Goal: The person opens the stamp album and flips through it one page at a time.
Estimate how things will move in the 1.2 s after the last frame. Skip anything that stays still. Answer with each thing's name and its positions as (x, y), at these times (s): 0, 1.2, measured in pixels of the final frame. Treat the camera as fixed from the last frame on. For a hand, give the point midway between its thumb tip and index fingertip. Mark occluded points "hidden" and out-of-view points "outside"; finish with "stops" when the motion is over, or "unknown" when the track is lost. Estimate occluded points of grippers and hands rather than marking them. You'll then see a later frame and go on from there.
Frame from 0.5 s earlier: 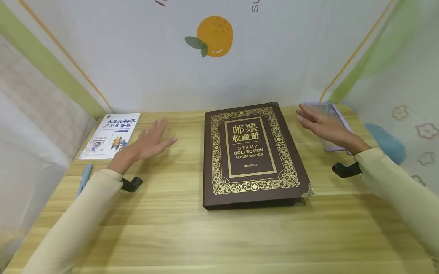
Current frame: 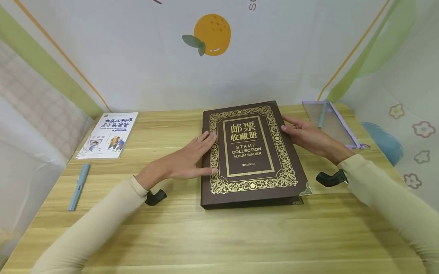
brown stamp album binder: (250, 154) (236, 147)
left hand: (215, 152) (220, 107)
right hand: (283, 120) (237, 72)

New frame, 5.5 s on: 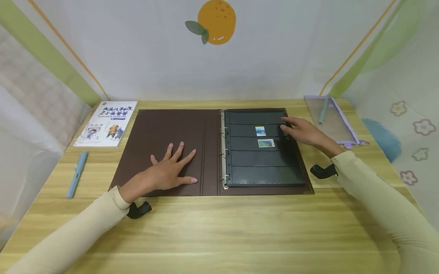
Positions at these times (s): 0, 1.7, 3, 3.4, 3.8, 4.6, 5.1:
black page with two blue-green landscape stamps: (261, 148) (263, 128) (223, 113) (212, 119) (200, 126) (187, 142) (190, 148)
right hand: (281, 121) (293, 110) (224, 95) (240, 165) (245, 174) unknown

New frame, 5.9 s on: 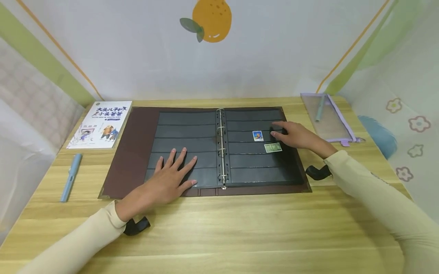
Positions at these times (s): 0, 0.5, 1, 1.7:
black page with blue and green stamps: (261, 147) (261, 143) (261, 138) (260, 126)
right hand: (272, 127) (282, 115) unknown

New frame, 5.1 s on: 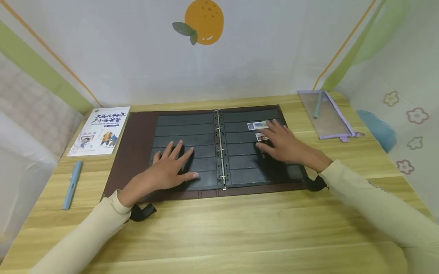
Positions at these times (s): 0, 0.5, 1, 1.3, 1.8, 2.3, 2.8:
black page with two wide pale stamps: (259, 146) (259, 146) (260, 142) (260, 143) (262, 141) (257, 125) (247, 119)
right hand: (258, 139) (274, 122) (279, 109) (289, 119) (290, 122) (279, 95) (268, 89)

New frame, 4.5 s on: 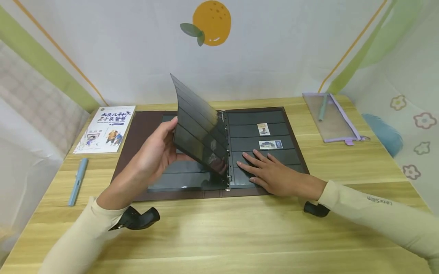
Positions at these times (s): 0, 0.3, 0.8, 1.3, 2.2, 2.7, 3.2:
black page with two wide pale stamps: (199, 128) (189, 140) (187, 149) stops
left hand: (187, 119) (164, 129) (153, 157) (168, 166) unknown
right hand: (245, 172) (245, 172) (245, 172) (254, 152) (283, 112) (291, 113) (295, 115)

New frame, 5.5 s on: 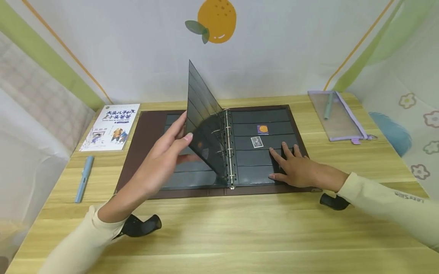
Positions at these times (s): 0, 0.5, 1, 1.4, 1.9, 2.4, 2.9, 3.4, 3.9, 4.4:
black page with cream and blue-white stamps: (205, 127) (192, 137) (192, 147) stops
black page with orange and gray stamps: (267, 146) (267, 146) (267, 146) (267, 146) (267, 146) (268, 145) (267, 141) (269, 145) (271, 136) (264, 124)
left hand: (189, 120) (161, 135) (156, 163) (159, 166) (182, 158) unknown
right hand: (269, 162) (269, 162) (270, 163) (270, 163) (275, 148) (279, 122) (287, 109) (299, 123) (301, 111) (284, 93)

